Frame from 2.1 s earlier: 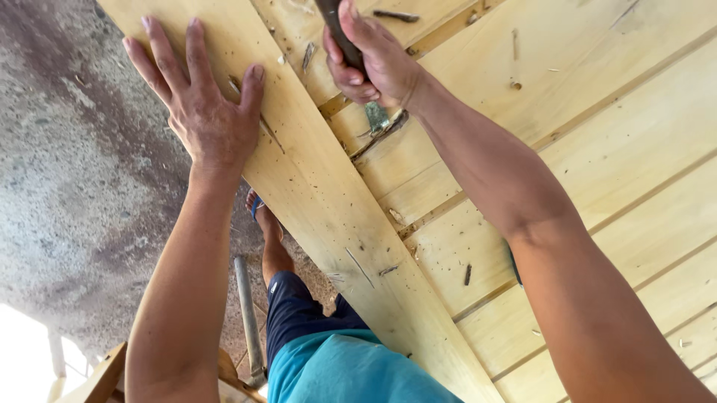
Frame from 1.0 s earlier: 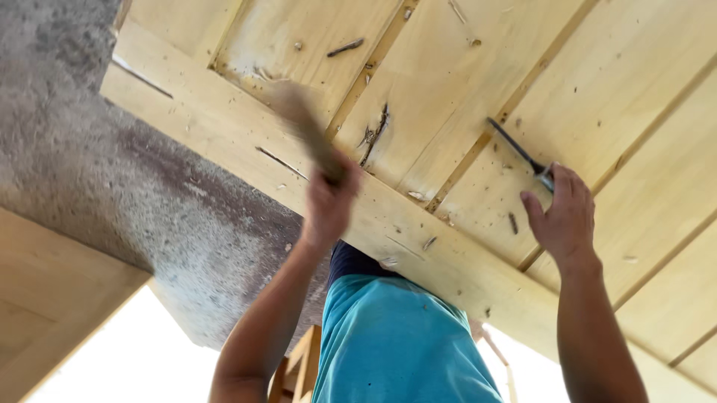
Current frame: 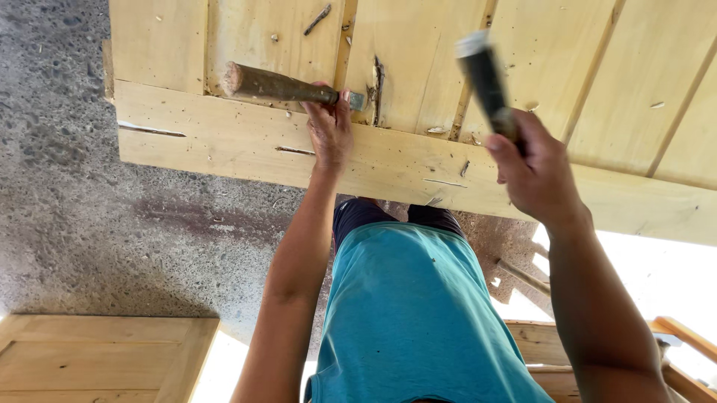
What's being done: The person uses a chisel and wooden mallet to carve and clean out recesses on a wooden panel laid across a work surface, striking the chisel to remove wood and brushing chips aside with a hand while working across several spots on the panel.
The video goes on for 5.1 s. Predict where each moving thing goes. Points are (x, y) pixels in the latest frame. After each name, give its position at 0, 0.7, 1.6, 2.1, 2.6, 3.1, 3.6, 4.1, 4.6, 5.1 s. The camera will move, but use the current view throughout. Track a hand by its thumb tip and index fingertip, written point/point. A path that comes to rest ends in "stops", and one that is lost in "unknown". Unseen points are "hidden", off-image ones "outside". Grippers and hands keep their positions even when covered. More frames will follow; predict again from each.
wooden-handled chisel: (297, 90) (323, 85) (289, 81) (296, 91) (289, 90) (469, 201) (445, 102) (452, 96) (443, 90) (442, 82)
black-handled chisel: (501, 114) (308, 54) (375, 29) (344, 52) (288, 94) outside (617, 114) (616, 137) (608, 138) (537, 98)
left hand: (345, 88)/(324, 79) (356, 84)/(318, 67) (342, 68)/(325, 65) (346, 69)/(328, 67) (359, 74)/(330, 52) (455, 174)/(461, 163) (437, 124)/(415, 106) (464, 77)/(447, 88) (447, 71)/(427, 86) (444, 57)/(426, 78)
right hand: (486, 140)/(490, 121) (345, 34)/outside (414, 63)/(411, 29) (397, 73)/(384, 42) (330, 69)/(309, 42) (541, 33)/(537, 37) (592, 148)/(585, 144) (593, 169)/(586, 166) (600, 167)/(581, 167) (567, 116)/(552, 119)

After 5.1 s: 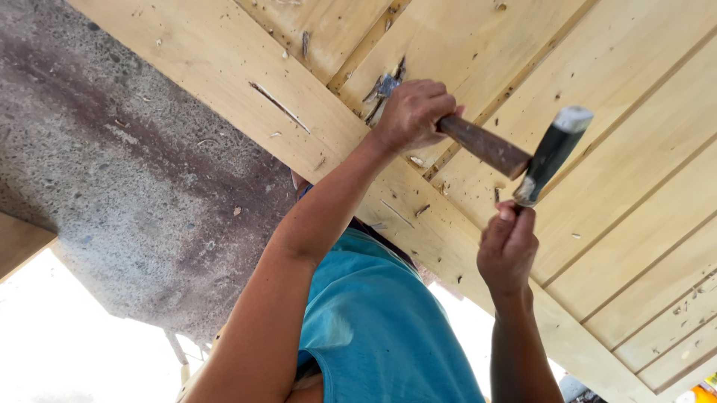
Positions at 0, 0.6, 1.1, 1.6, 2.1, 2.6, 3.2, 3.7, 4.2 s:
wooden-handled chisel: (453, 127) (455, 124) (382, 42) (372, 59) (288, 92) (299, 97) (302, 93) (267, 96) hidden
black-handled chisel: (528, 190) (524, 190) (563, 229) (545, 236) (543, 230) (471, 142) (280, 94) (129, 75) (238, 71)
left hand: (467, 106)/(443, 114) (464, 111)/(446, 113) (385, 55)/(379, 20) (384, 89)/(387, 67) (335, 75)/(316, 73) (343, 78)/(320, 74) (359, 79)/(350, 91) (355, 76)/(337, 58) (332, 51)/(335, 30)
right hand: (540, 219)/(524, 214) (537, 222)/(518, 221) (537, 240)/(519, 242) (521, 247)/(506, 251) (521, 243)/(506, 247) (469, 163)/(476, 133) (333, 94)/(263, 25) (242, 66)/(199, 35) (288, 83)/(262, 47)

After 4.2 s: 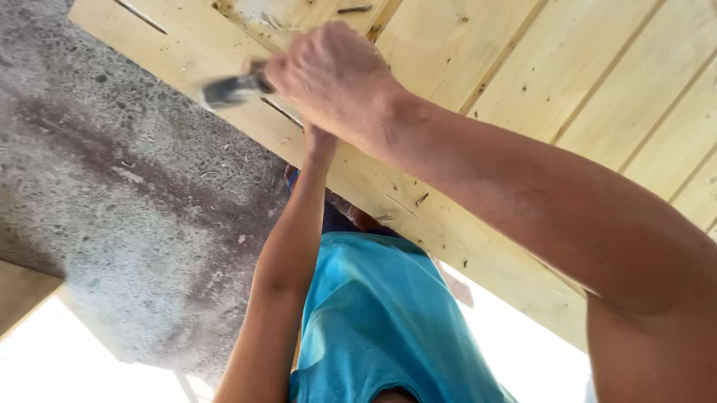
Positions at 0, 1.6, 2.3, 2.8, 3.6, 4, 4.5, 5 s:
wooden-handled chisel: hidden (342, 52) (301, 111) (452, 215) (421, 178) (329, 192) (326, 187) (326, 172)
black-handled chisel: (258, 81) (526, 199) (480, 182) (490, 186) stops
left hand: (325, 71)/(325, 55) (337, 36)/(331, 37) (300, 140)/(283, 131) (352, 196)/(361, 173) (361, 132)/(370, 117) (324, 148)/(344, 141) (328, 140)/(346, 131) (325, 133)/(349, 121)
right hand: (295, 91)/(273, 63) (504, 226)/(502, 220) (475, 203)/(482, 194) (442, 220)/(435, 201) (403, 160)/(396, 135) (323, 234)/(331, 200) (322, 222)/(333, 195) (320, 202)/(333, 179)

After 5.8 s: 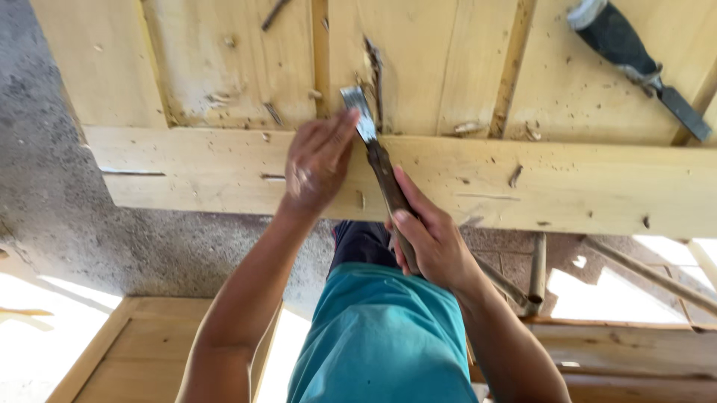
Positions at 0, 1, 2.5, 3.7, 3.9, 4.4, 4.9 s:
wooden-handled chisel: (384, 177) (413, 213) (366, 210) (380, 174) (386, 152) (503, 177) (405, 182)
left hand: (352, 132)/(356, 105) (354, 113)/(357, 85) (364, 173)/(374, 148) (361, 155)/(371, 127) (358, 152)/(364, 117) (368, 103)/(380, 68) (382, 139)/(395, 120)
right hand: (398, 215)/(395, 170) (401, 247)/(427, 204) (365, 232)/(387, 194) (382, 203)/(392, 162) (408, 172)/(381, 169) (487, 214)/(514, 161) (418, 203)/(417, 159)

